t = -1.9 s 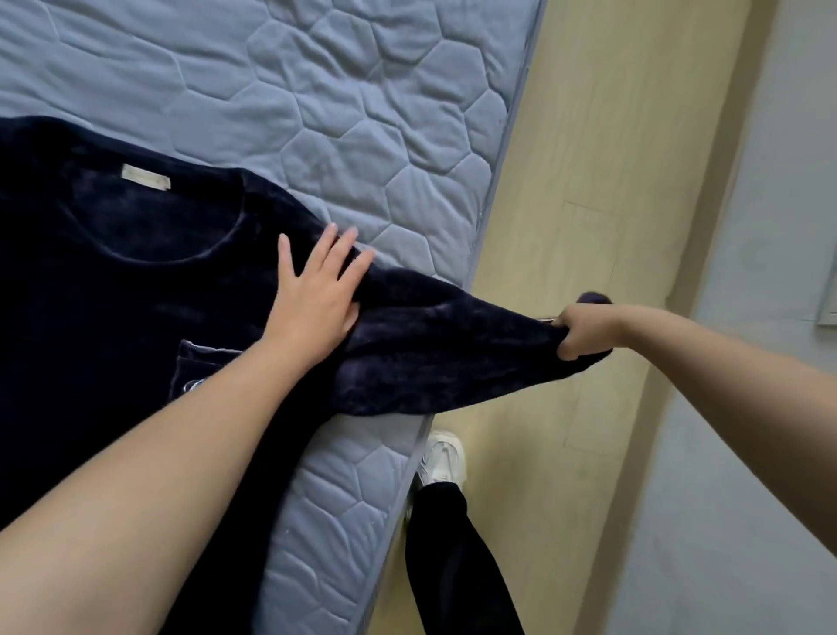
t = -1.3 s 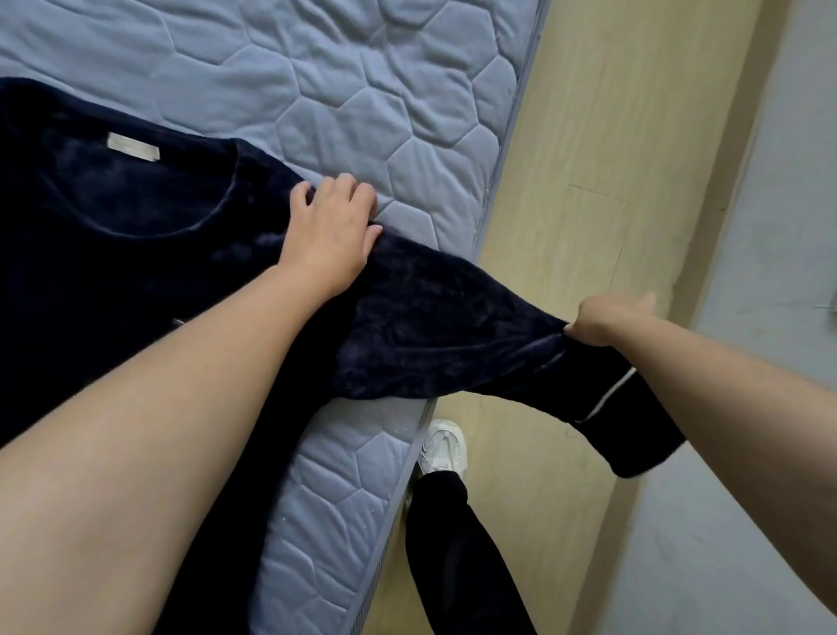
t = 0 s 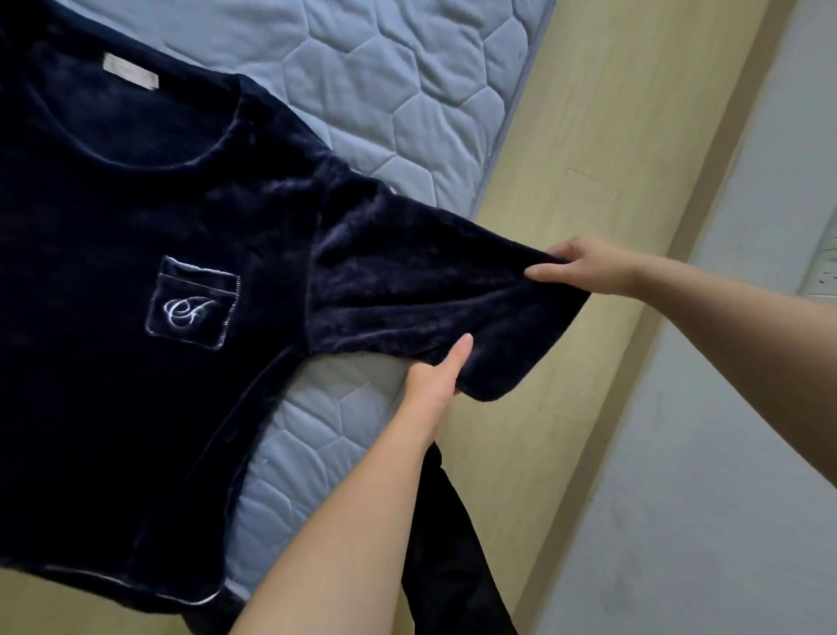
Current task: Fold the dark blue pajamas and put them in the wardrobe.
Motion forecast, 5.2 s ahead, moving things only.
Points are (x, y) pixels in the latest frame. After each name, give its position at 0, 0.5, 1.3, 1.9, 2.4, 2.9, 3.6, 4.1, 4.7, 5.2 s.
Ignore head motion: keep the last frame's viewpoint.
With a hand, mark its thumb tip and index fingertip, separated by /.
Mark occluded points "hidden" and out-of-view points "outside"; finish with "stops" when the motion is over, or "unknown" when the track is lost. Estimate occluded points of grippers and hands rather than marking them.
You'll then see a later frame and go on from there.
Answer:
dark blue velvet pajama top: (85, 321) (82, 320) (82, 320) (82, 320) outside outside outside outside outside outside
left hand: (473, 340)/(470, 351) (467, 407)/(462, 415) (209, 330)/(191, 270) outside outside outside outside outside outside outside
right hand: (527, 272)/(536, 287) (528, 279)/(530, 257) (366, 335)/(373, 266) outside outside outside outside outside outside outside

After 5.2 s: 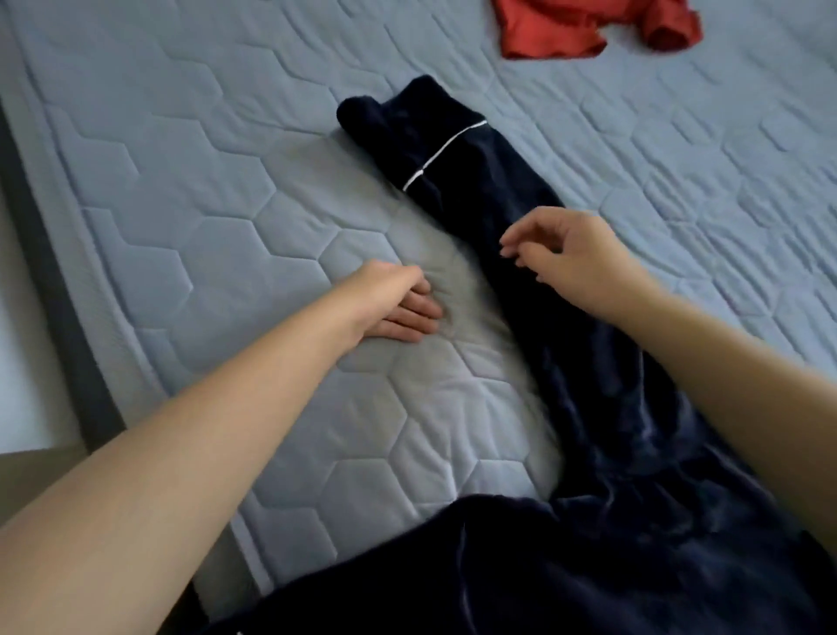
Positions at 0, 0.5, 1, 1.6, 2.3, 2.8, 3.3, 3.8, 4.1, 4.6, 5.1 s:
dark blue velvet pajama top: (641, 576) (691, 529) (658, 420) (618, 369) (566, 372) (606, 523) (606, 523) (606, 523) (594, 376) (665, 596) outside
left hand: (422, 283)/(431, 295) (471, 173)/(483, 156) (417, 114)/(414, 99) (375, 85)/(360, 84) (405, 93)/(393, 105) (559, 264)/(561, 204) (560, 227)/(573, 189) (483, 120)/(483, 79) (380, 87)/(349, 84) (551, 151)/(626, 122) outside
right hand: (522, 252)/(501, 248) (647, 269)/(619, 284) (599, 213)/(582, 231) (555, 170)/(558, 187) (492, 149)/(505, 104) (653, 364)/(695, 330) (594, 275)/(624, 254) (492, 180)/(516, 151) (501, 172)/(526, 137) (642, 80)/(634, 99) unknown

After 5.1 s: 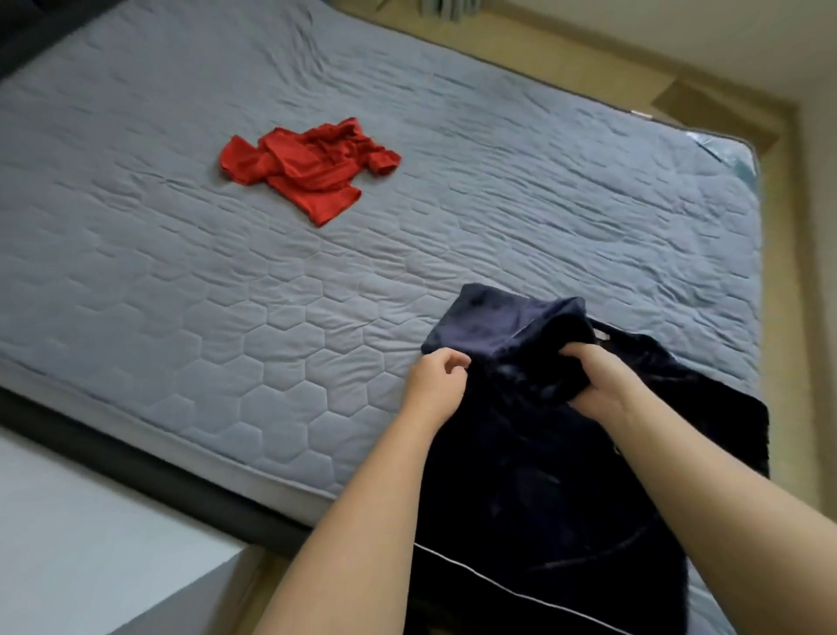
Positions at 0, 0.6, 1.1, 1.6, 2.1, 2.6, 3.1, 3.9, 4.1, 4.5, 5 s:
dark blue velvet pajama top: (556, 458) (547, 458) (557, 468) (556, 464) (554, 452) (544, 448) (544, 448) (555, 467) (567, 476) (613, 484) (618, 448)
left hand: (455, 372)/(471, 366) (495, 452)/(502, 452) (489, 377)/(497, 379) (466, 374)/(474, 378) (465, 401)/(459, 413) (481, 498)/(474, 461) (593, 615)/(588, 611) outside outside (707, 628)/(702, 633) (764, 483)/(764, 491)
right hand: (555, 353)/(547, 343) (615, 497)/(618, 472) (534, 353)/(551, 339) (518, 343)/(531, 322) (509, 375)/(519, 354) (593, 502)/(598, 473) (684, 594)/(660, 568) (670, 615)/(683, 625) (686, 627)/outside (747, 587)/(749, 596) (779, 429)/(777, 416)

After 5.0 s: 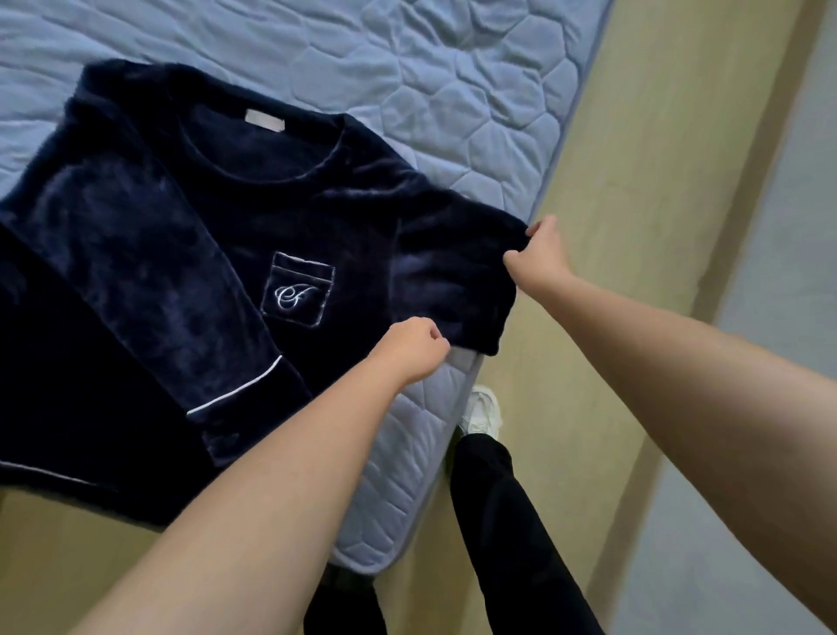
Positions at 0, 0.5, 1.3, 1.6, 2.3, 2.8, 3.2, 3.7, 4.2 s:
dark blue velvet pajama top: (170, 308) (202, 279) (172, 299) (171, 331) (167, 326) (147, 312) (157, 309) (162, 305) (158, 313)
left hand: (435, 342)/(440, 351) (474, 315)/(464, 311) (447, 317)/(456, 297) (132, 375)/(138, 369) (199, 372)/(192, 370) (215, 347)/(222, 346) (365, 305)/(372, 316) (385, 327)/(397, 335) (374, 313)/(369, 312)
right hand: (514, 257)/(525, 235) (538, 286)/(546, 279) (488, 247)/(479, 259) (377, 294)/(372, 300) (353, 310)/(322, 271) (325, 226)/(310, 196) (335, 202)/(344, 199) (386, 181)/(380, 159) (386, 203)/(377, 179)

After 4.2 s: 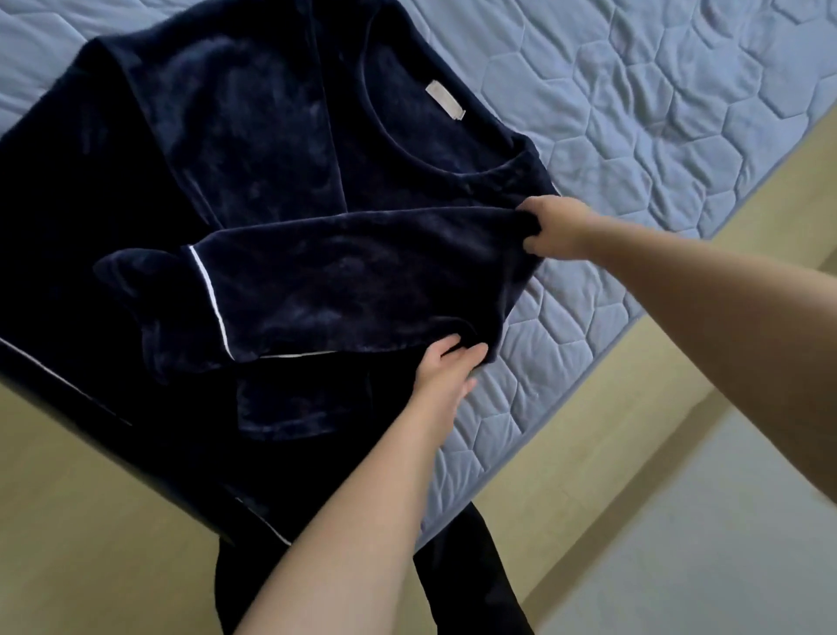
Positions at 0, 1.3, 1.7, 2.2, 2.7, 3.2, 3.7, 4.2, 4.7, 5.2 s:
dark blue velvet pajama top: (255, 249) (274, 254) (257, 243) (255, 241) (243, 243) (253, 242) (287, 258) (287, 258) (269, 265) (290, 257)
left hand: (484, 350)/(465, 340) (218, 310)/(192, 307) (136, 297)/(110, 291) (165, 321)/(117, 242) (456, 355)/(454, 369) (469, 346)/(473, 363) (231, 251)/(213, 192) (105, 267)/(92, 197) (108, 220)/(99, 221) (108, 164)/(128, 140)
right hand: (528, 243)/(522, 213) (411, 368)/(415, 305) (419, 361)/(451, 302) (470, 367)/(503, 321) (535, 215)/(523, 173) (545, 226)/(547, 199) (277, 263)/(282, 213) (315, 361)/(352, 326) (205, 387)/(236, 339) (148, 364)/(157, 351)

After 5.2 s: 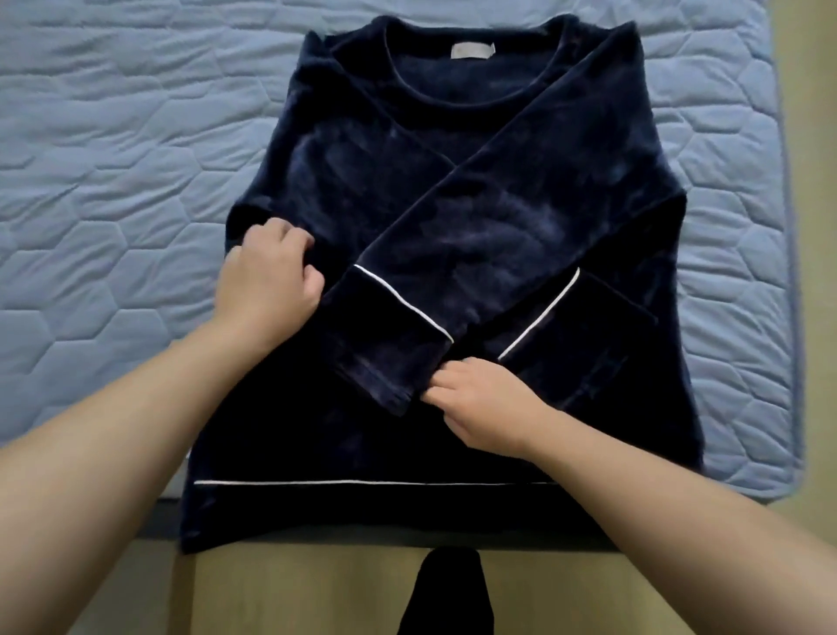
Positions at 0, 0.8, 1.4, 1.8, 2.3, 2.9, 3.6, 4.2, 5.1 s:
dark blue velvet pajama top: (458, 255) (449, 256) (447, 290) (455, 426) (425, 393) (451, 267) (445, 380) (450, 385) (444, 376)
left hand: (308, 270)/(304, 247) (271, 452)/(211, 423) (226, 551)/(212, 534) outside outside (271, 346)/(221, 327) (254, 493)/(236, 494) (323, 287)/(318, 261) (289, 257)/(277, 228)
right hand: (445, 405)/(433, 400) (628, 500)/(618, 436) (686, 534)/(685, 527) outside outside (627, 384)/(692, 351) (674, 473)/(707, 421) (605, 277)/(601, 249) (594, 223)/(604, 205)

